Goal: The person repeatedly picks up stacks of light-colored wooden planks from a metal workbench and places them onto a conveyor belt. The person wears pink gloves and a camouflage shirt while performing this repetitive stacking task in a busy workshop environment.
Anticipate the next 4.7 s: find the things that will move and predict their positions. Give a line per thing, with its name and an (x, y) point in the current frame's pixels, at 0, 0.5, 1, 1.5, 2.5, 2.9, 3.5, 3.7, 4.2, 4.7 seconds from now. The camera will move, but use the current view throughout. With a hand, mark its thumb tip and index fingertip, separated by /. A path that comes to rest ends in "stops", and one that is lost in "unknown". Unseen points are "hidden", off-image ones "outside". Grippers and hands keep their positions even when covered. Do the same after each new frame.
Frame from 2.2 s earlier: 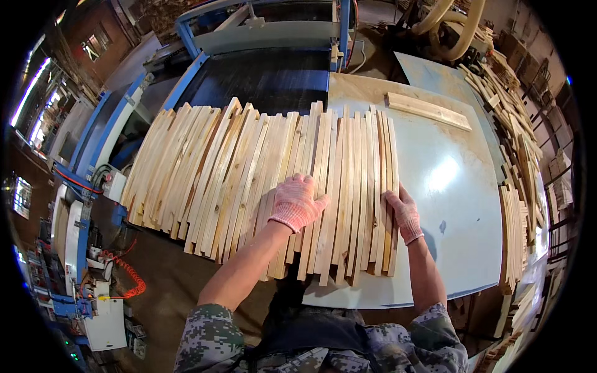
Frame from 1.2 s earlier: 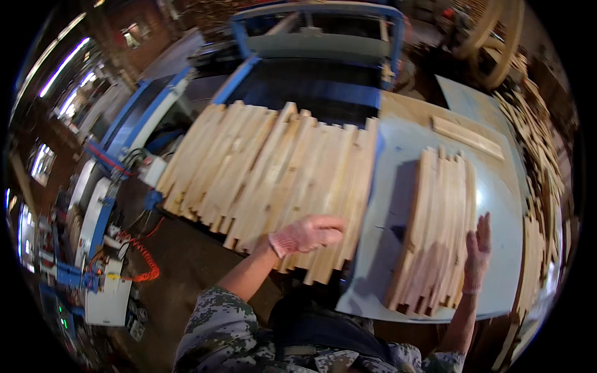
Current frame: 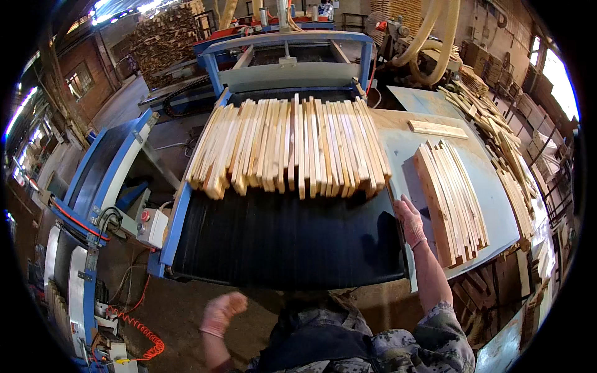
left hand: (230, 295)/(239, 296) (268, 347)/(272, 350) (269, 321)/(271, 327) (303, 298)/(300, 303) (424, 287)/(423, 286) (470, 282)/(468, 282) (522, 285)/(521, 285) (538, 279)/(536, 280) (544, 293)/(540, 289) (539, 296)/(539, 294)
right hand: (403, 203)/(401, 196) (407, 207)/(407, 200) (396, 275)/(381, 265) (382, 357)/(378, 361) (418, 358)/(408, 360) (466, 345)/(467, 346) (502, 329)/(496, 332) (512, 326)/(503, 332) (523, 333)/(514, 344) (520, 338)/(515, 338)

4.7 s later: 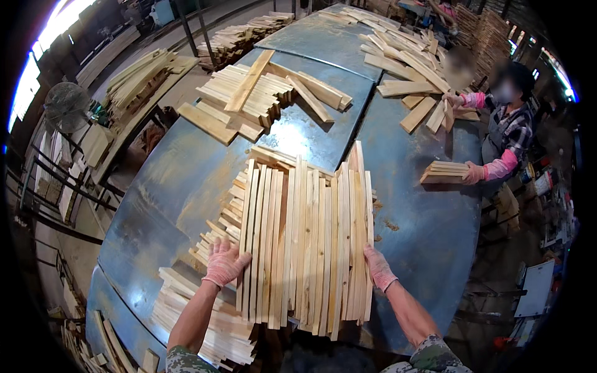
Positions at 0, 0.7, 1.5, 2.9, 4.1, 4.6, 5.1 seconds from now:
large bundle of wooden strips: (306, 242) (321, 253) outside hidden hidden hidden hidden
left hand: (249, 255)/(235, 242) (252, 257)/(257, 250) outside unknown
right hand: (367, 245)/(360, 246) (363, 255)/(358, 254) (401, 337)/(383, 331) unknown

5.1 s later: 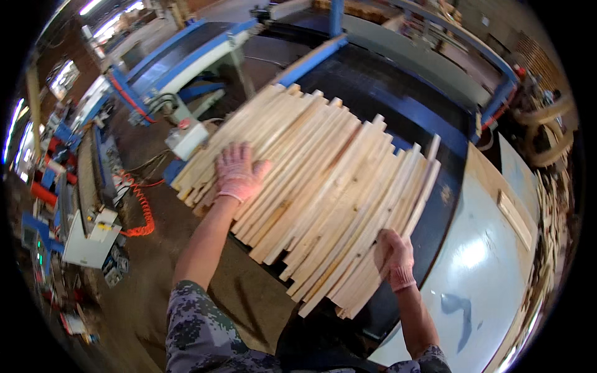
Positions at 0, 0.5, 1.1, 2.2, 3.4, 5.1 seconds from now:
small bundle of wooden strips: (244, 149) (280, 150) hidden hidden hidden hidden
large bundle of wooden strips: (336, 205) (337, 194) (375, 240) stops
left hand: (264, 160)/(243, 141) (287, 158)/(275, 138) outside unknown
right hand: (389, 230)/(388, 224) (376, 245)/(376, 238) outside unknown

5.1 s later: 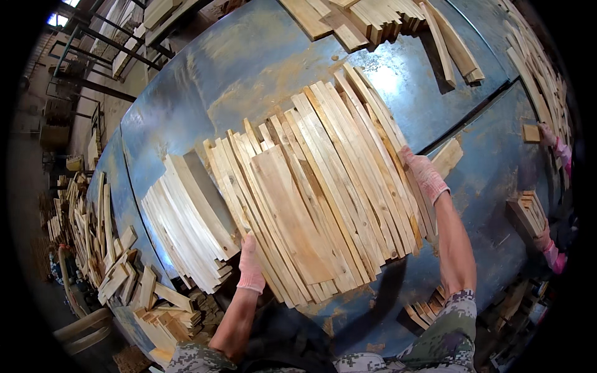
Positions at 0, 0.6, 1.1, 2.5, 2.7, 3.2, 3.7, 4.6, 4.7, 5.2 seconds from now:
large bundle of wooden strips: (317, 186) (318, 194) (324, 220) outside outside outside outside stops
wide wooden plank: (291, 214) (297, 216) (308, 238) outside outside outside outside outside stops
left hand: (250, 236)/(257, 230) (248, 236)/(266, 227) (250, 257)/(262, 236) outside outside outside outside outside outside outside
right hand: (402, 144)/(404, 169) (405, 160)/(403, 170) (446, 193)/(440, 205) outside outside outside outside outside outside outside

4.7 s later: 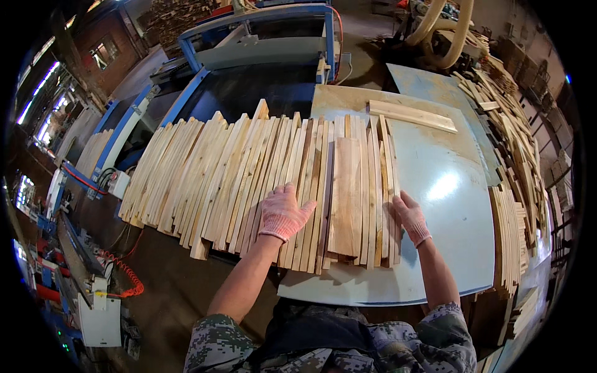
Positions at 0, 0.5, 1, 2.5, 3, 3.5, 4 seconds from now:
large bundle of wooden strips: (331, 191) (341, 193) (379, 209) (372, 213) stops
wide wooden plank: (346, 196) (344, 197) (391, 212) (389, 221) (389, 221) (394, 203) (425, 212)
left hand: (312, 204)/(288, 185) (309, 195)/(293, 191) (351, 230)/(339, 209) (116, 190)/(105, 181) (168, 237)/(179, 221) (282, 232)/(276, 204) (295, 158)/(292, 156)
right hand: (395, 197)/(394, 194) (390, 205)/(394, 197) (431, 223)/(444, 209) (326, 264)/(347, 248) (356, 248)/(387, 235) (387, 241)/(417, 232) (428, 244)/(431, 237)

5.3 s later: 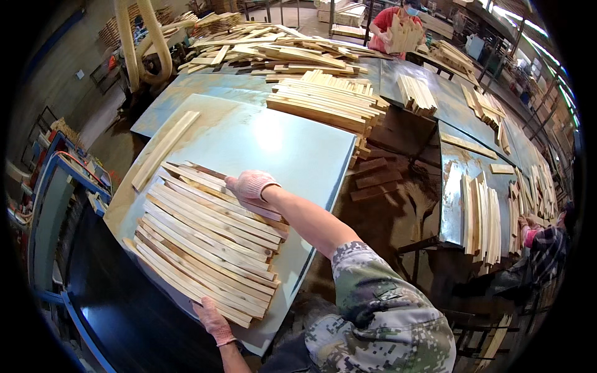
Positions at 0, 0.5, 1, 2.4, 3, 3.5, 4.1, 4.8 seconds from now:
large bundle of wooden strips: (207, 242) (208, 241) (209, 241) (152, 338) outside (135, 371) (148, 356) (154, 330)
wide wooden plank: (233, 191) (237, 187) (239, 188) (148, 310) (138, 361) hidden hidden hidden
long wooden strip: (182, 284) (182, 284) (183, 284) (134, 359) hidden hidden hidden hidden
left hand: (203, 299)/(194, 291) (199, 297)/(192, 289) (198, 298)/(191, 292) outside/(144, 370) outside outside outside (140, 363)/(146, 357)
right hand: (229, 179)/(246, 187) (229, 178)/(245, 186) (230, 178)/(245, 188) (164, 308)/(178, 303) outside/(146, 366) outside (176, 365)/(174, 346) (191, 330)/(192, 308)

